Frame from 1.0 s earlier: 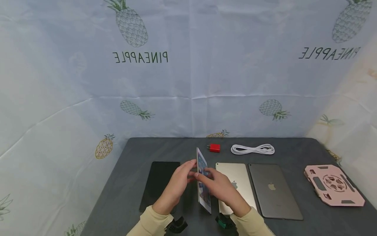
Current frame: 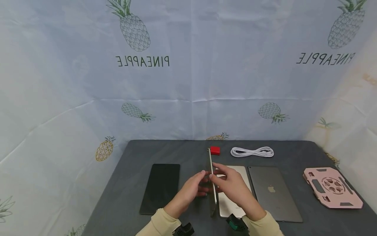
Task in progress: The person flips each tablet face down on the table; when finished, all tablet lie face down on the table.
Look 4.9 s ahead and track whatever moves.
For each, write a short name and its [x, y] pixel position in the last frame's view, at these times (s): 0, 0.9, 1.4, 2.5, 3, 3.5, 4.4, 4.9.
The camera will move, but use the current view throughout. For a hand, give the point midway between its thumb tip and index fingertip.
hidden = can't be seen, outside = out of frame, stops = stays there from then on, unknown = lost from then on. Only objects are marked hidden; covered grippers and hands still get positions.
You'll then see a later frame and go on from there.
gold tablet with white bezel: [213, 182] [207, 184] [203, 184] [199, 187] stops
left hand: [207, 174] [192, 174] [187, 172] [184, 173] [183, 177] [185, 178] [188, 178] [189, 179]
right hand: [210, 171] [216, 173] [214, 173] [214, 183] [213, 184] [213, 184] [209, 186] [208, 187]

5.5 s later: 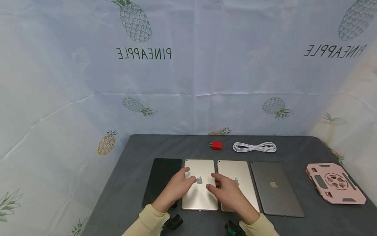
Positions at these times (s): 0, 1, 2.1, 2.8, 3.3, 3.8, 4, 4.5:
space gray tablet with black front: [163, 182] [163, 182] [162, 183] [160, 181] [161, 179] [163, 176] [164, 175] [167, 174]
left hand: [192, 175] [170, 170] [152, 176] [148, 174] [150, 171] [154, 167] [156, 165] [162, 163]
right hand: [209, 182] [192, 177] [167, 180] [169, 177] [169, 175] [169, 173] stops

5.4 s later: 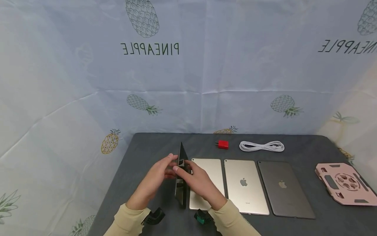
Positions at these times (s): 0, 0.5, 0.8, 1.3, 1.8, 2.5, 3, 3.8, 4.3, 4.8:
space gray tablet with black front: [181, 173] [182, 173] [184, 174] [188, 176] [186, 176] [178, 176] [174, 176] [170, 179] stops
left hand: [175, 158] [172, 156] [176, 158] [182, 165] [178, 165] [168, 161] [160, 158] [156, 159] [160, 161] [162, 163]
right hand: [180, 166] [180, 165] [181, 164] [188, 163] [192, 165] [187, 166] [187, 169] [184, 174] [182, 175] [178, 179]

